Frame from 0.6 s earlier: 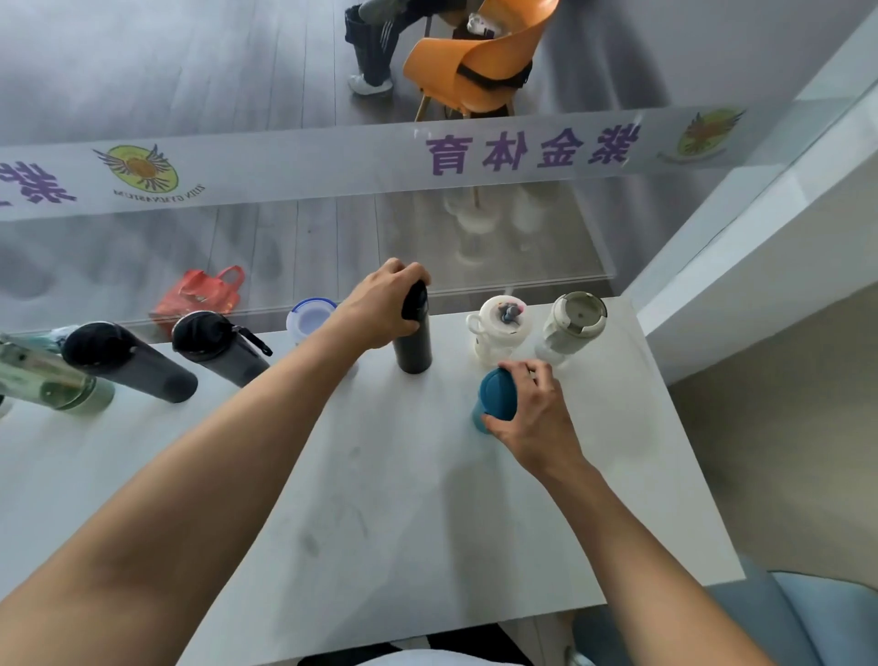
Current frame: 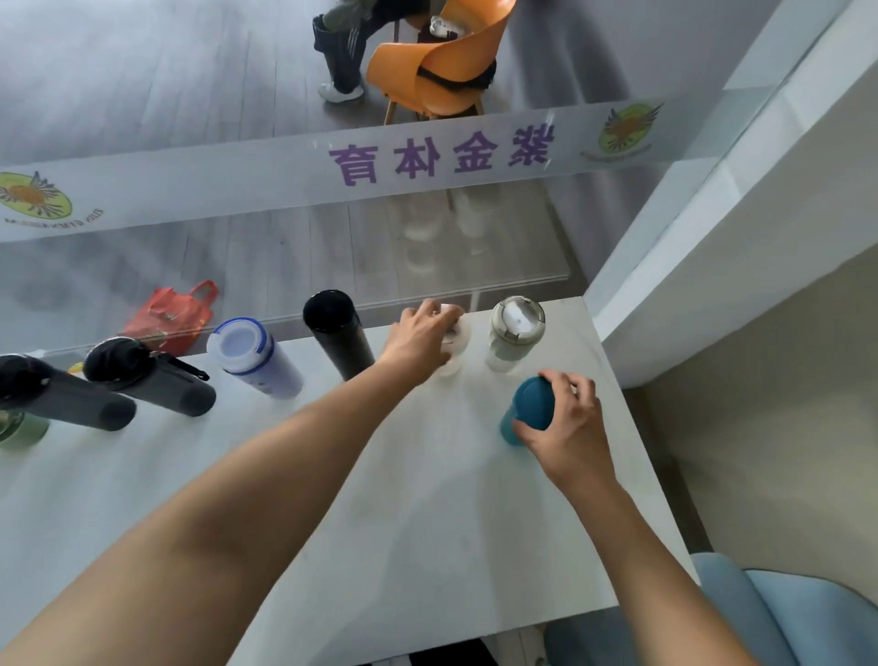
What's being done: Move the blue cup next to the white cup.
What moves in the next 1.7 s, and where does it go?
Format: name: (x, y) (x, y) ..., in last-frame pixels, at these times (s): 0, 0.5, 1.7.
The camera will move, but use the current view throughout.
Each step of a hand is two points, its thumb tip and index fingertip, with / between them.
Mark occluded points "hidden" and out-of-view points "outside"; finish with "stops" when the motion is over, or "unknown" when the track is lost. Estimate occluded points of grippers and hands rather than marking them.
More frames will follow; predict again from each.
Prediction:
blue cup: (528, 409) (568, 368) (576, 313)
white cup with loop handle: (449, 339) (447, 337) (436, 327)
left hand: (446, 358)/(458, 314) (444, 355)/(449, 314) (536, 339)/(544, 292)
right hand: (516, 425)/(544, 376) (557, 378)/(584, 335) (565, 319)/(592, 277)

